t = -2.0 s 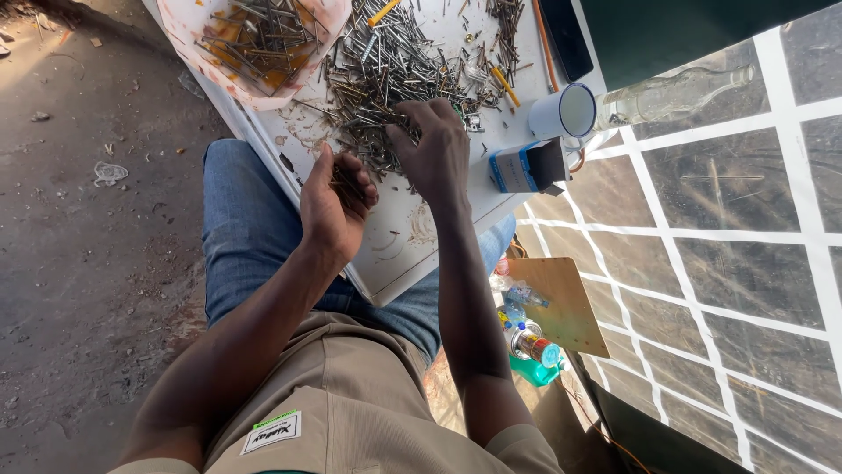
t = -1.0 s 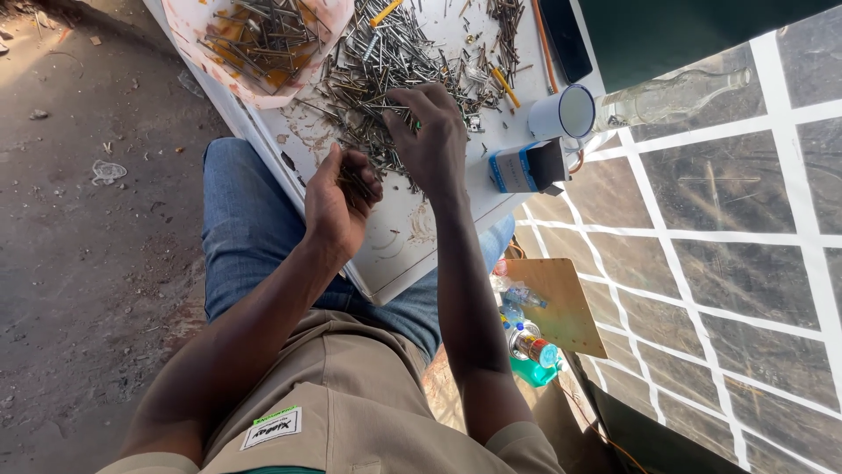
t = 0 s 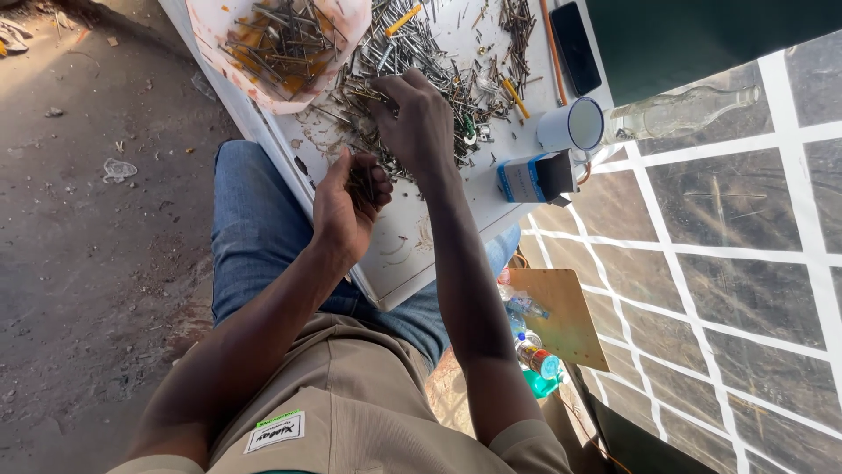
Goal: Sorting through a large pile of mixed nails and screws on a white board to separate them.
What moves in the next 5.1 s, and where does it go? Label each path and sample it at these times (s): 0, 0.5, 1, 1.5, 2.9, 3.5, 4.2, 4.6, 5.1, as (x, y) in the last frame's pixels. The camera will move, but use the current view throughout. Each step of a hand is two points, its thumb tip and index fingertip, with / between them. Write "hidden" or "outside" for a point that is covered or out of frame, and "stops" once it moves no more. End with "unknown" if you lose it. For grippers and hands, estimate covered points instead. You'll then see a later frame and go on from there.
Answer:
right hand: (370, 104)/(373, 83) (382, 148)/(386, 140) (398, 87)/(402, 98) (391, 85)/(402, 97) (379, 136)/(380, 131) (385, 163)/(387, 154) (436, 144)/(432, 120) (444, 141)/(445, 129) (446, 150)/(454, 133)

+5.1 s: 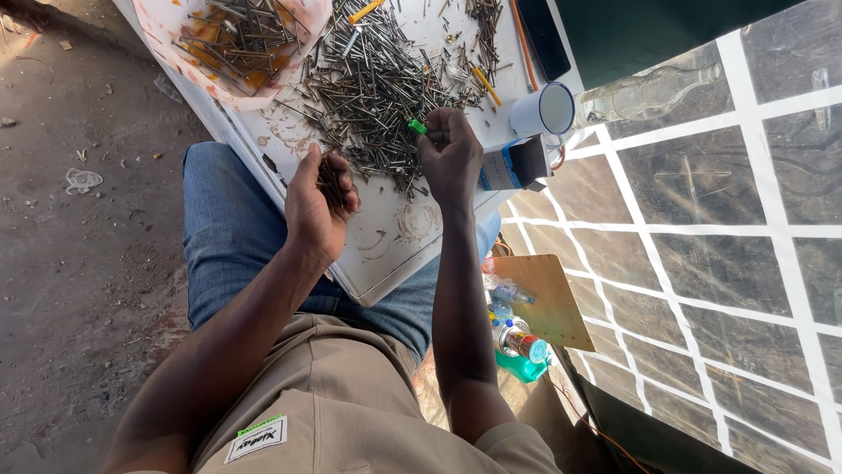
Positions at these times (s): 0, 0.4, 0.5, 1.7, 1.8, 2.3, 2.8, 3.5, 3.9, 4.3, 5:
small green plastic piece: (417, 126) (388, 154) stops
right hand: (420, 140)/(427, 121) (421, 136)/(431, 110) (425, 136)/(434, 107) (446, 127)/(437, 129) (453, 128)/(443, 130) (416, 120)/(415, 108) (425, 118)/(425, 113) (408, 134)/(406, 117) (402, 135)/(399, 120) (401, 133)/(398, 125) (425, 106)/(421, 104)

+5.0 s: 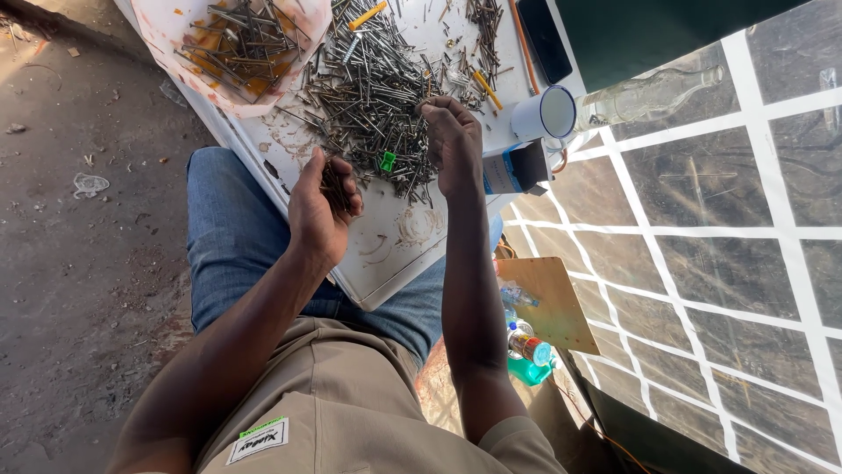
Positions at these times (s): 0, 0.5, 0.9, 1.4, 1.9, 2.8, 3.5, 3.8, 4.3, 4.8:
bunch of rusty nails: (334, 188) (317, 166) (300, 143) hidden hidden (365, 159) (331, 181) (320, 184) stops
left hand: (312, 151)/(345, 168) (317, 148)/(348, 166) (275, 85)/(310, 119) (271, 45)/(257, 36) (285, 60)/(256, 44) (375, 119)/(371, 134) (335, 145)/(343, 160) (325, 151)/(337, 165) stops
right hand: (426, 109)/(421, 108) (313, 174)/(313, 170) (399, 173)/(398, 172) (376, 206)/(375, 215) (374, 205)/(376, 215) (388, 138)/(376, 144) (290, 91)/(294, 90) (236, 70)/(264, 63) (252, 59)/(272, 61) (269, 38)/(273, 37)

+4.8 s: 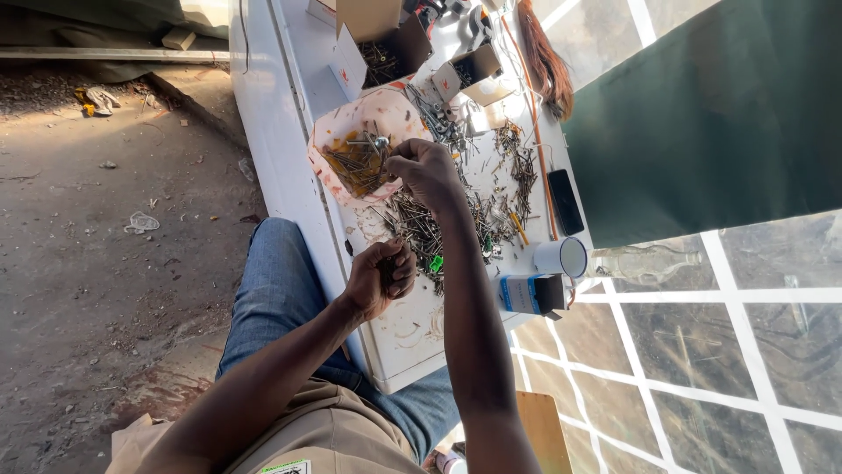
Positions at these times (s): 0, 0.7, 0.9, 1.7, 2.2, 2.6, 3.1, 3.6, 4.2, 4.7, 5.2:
few small nails: hidden hidden hidden hidden hidden hidden hidden hidden (475, 228) (460, 221) (452, 227)
left hand: (396, 246)/(399, 260) (393, 241)/(395, 253) (399, 252)/(411, 269) (446, 32)/(435, 53) (410, 64)/(387, 32) (475, 233)/(488, 216) (479, 204)/(486, 198) (455, 214)/(464, 214) (469, 229)/(471, 225) (459, 219)/(460, 218) (452, 227)/(454, 223)
right hand: (388, 165)/(389, 164) (396, 259)/(395, 249) (392, 283)/(387, 273) (433, 300)/(431, 295) (439, 299)/(437, 299) (447, 296)/(446, 296) (441, 298)/(440, 296) (442, 299)/(441, 299) (443, 299)/(441, 297) (442, 294)/(438, 293) (462, 275)/(457, 274)

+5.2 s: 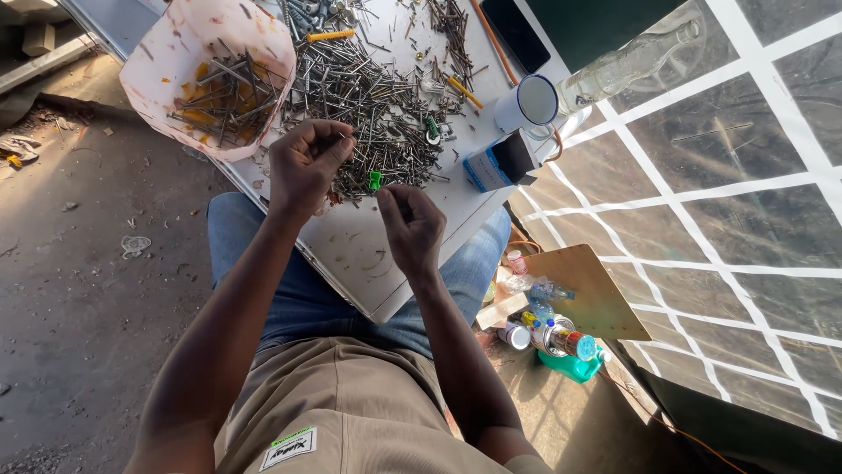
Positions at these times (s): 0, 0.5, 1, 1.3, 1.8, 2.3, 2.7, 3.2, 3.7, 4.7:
few small nails: (350, 138) (362, 192) (331, 163) (328, 164) stops
left hand: (350, 138)/(350, 132) (365, 188)/(362, 179) (336, 161)/(332, 159) (333, 161)/(328, 162) stops
right hand: (384, 190)/(381, 190) (423, 158)/(406, 164) (405, 145)/(403, 139) (402, 136)/(405, 135) (398, 129)/(402, 132) (402, 124)/(400, 120) (398, 119)/(399, 118) (379, 149)/(382, 138) (402, 137)/(411, 126) (380, 103)/(387, 109)

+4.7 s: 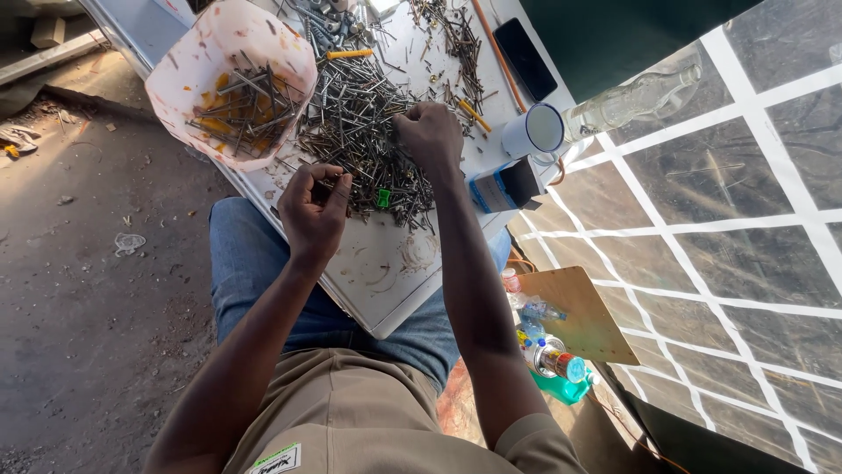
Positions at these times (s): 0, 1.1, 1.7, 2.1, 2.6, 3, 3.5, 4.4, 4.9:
right hand: (394, 120)/(399, 126) (393, 125)/(387, 118) (435, 107)/(430, 108) (381, 152)/(385, 147) (375, 102)/(387, 104) (377, 101)/(376, 94) (425, 88)/(421, 92) (386, 118)/(392, 116) (385, 138)/(385, 132)

